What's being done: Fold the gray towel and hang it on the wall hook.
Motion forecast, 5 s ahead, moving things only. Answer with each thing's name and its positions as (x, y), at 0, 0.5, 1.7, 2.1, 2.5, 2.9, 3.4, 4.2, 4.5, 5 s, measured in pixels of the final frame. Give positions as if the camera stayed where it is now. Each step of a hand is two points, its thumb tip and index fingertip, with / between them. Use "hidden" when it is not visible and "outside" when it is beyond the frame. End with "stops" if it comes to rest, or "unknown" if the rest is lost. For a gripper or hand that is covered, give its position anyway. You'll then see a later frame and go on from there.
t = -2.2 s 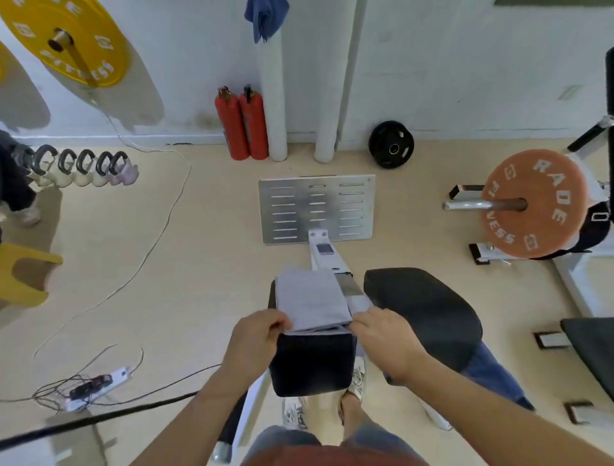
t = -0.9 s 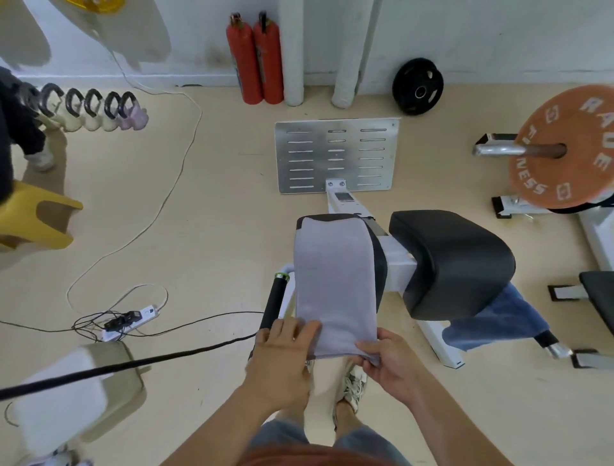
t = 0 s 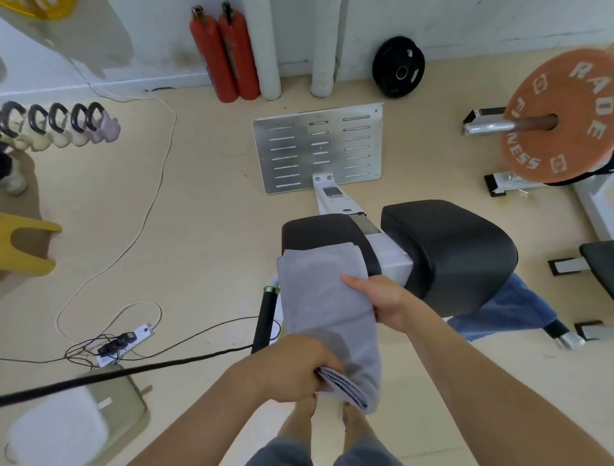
gray towel: (329, 317) (349, 277) outside outside outside outside outside hidden hidden hidden
left hand: (332, 379)/(341, 383) (347, 296)/(344, 300) outside outside outside outside outside unknown
right hand: (338, 275)/(338, 285) (352, 248)/(337, 241) outside outside outside outside outside unknown

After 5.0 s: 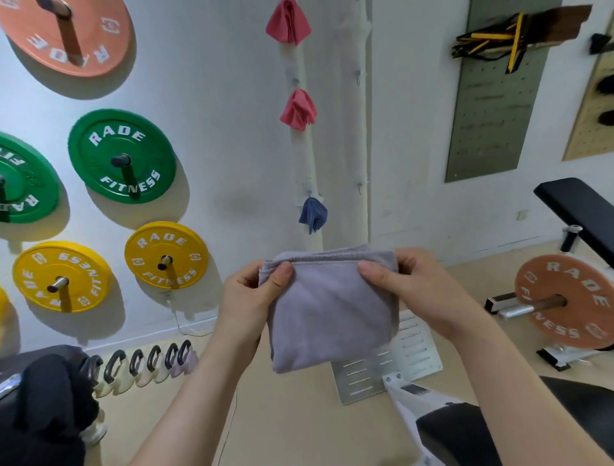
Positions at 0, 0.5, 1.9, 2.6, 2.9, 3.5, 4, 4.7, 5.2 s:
gray towel: (331, 307) (289, 262) (337, 152) (357, 131) (355, 114) (357, 102) (358, 95) (364, 103) (359, 102)
left hand: (303, 265)/(294, 279) (277, 262)/(272, 240) (327, 140)/(323, 141) (359, 113)/(358, 106) (349, 103)/(354, 101) (355, 77)/(356, 86) (355, 75)/(355, 73) (353, 91)/(356, 88) (344, 103)/(350, 95)
right hand: (357, 273)/(358, 285) (274, 242)/(278, 234) (345, 135)/(347, 137) (354, 129)/(358, 108) (351, 114)/(355, 99) (354, 85)/(351, 83) (362, 75)/(367, 77) (363, 80)/(362, 85) (367, 86)/(370, 84)

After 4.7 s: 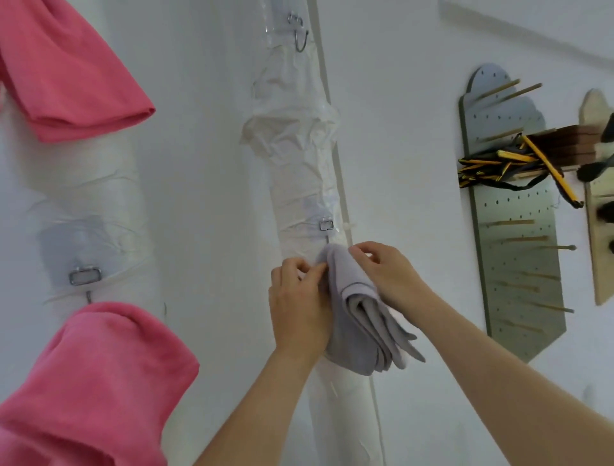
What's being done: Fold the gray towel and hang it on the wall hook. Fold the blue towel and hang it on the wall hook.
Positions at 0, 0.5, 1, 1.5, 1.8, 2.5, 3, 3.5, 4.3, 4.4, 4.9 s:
gray towel: (363, 312) (349, 314) (349, 314) hidden hidden hidden hidden hidden hidden hidden hidden
left hand: (321, 279)/(329, 267) (301, 326)/(316, 294) outside unknown
right hand: (349, 247)/(346, 255) (374, 267)/(372, 256) outside unknown

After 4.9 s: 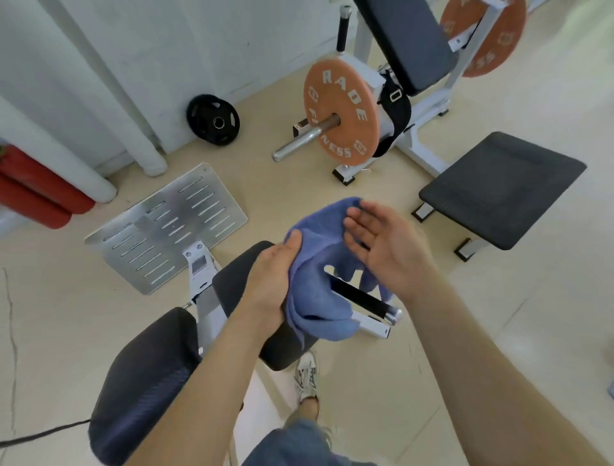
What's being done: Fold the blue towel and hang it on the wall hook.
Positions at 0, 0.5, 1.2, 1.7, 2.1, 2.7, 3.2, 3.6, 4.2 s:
blue towel: (321, 269) (309, 224) (234, 178) (182, 206) (43, 258) (196, 334) (206, 329) (182, 321) (32, 269)
left hand: (302, 234)/(322, 246) (308, 181)/(296, 163) (188, 70)/(183, 29) outside outside outside/(90, 435) (111, 398)/(121, 361) (117, 358)/(124, 332) outside
right hand: (367, 210)/(357, 209) (313, 174)/(293, 160) (250, 70)/(261, 63) (180, 182)/(193, 168) (187, 178)/(176, 167) (274, 325)/(268, 322) (286, 293)/(310, 269) (241, 243)/(224, 228) outside

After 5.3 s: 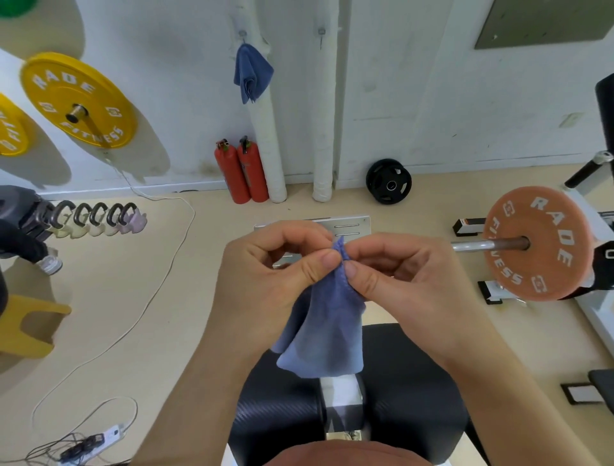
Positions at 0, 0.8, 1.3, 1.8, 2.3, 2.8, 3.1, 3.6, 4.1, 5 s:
blue towel: (324, 317) (301, 276) (296, 294) (299, 278) (322, 275) (341, 332) (338, 376) (341, 383) (326, 389) (336, 385)
left hand: (344, 260)/(339, 254) (254, 180)/(268, 172) (216, 222)/(225, 215) (222, 237)/(227, 233) (253, 234)/(250, 233) (271, 359)/(254, 339) (274, 404)/(262, 391) (264, 436)/(268, 425) (261, 462)/(277, 458) (266, 371)/(264, 374)
right hand: (339, 266)/(330, 256) (344, 316)/(347, 316) (371, 290)/(395, 313) (409, 263)/(411, 262) (404, 243)/(396, 240) (431, 371)/(417, 366) (425, 417)/(413, 414) (420, 417)/(425, 416) (392, 403)/(394, 409) (279, 342)/(272, 341)

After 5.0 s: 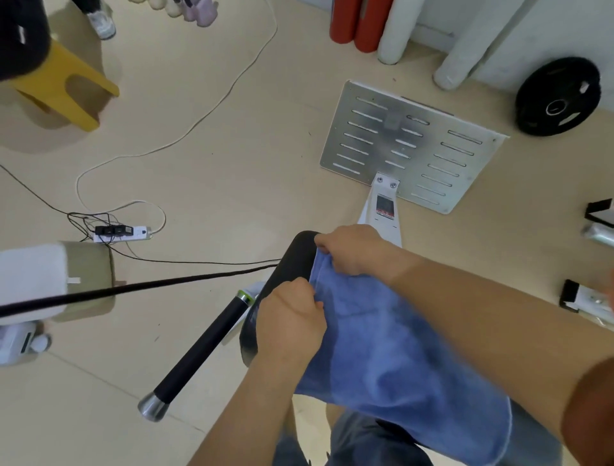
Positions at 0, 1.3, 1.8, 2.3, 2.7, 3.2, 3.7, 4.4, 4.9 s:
blue towel: (398, 356) (388, 360) (377, 355) (376, 352) (394, 373) (398, 396) outside hidden hidden
left hand: (314, 291)/(308, 291) (312, 331)/(311, 310) (308, 366)/(301, 368) (306, 384)/(286, 370) (307, 391)/(312, 400) (300, 418)/(297, 419) outside unknown
right hand: (338, 257)/(330, 251) (316, 246)/(320, 243) (316, 247)/(314, 242) (351, 281)/(354, 261) (484, 411)/(515, 390) (475, 450)/(486, 457) outside unknown

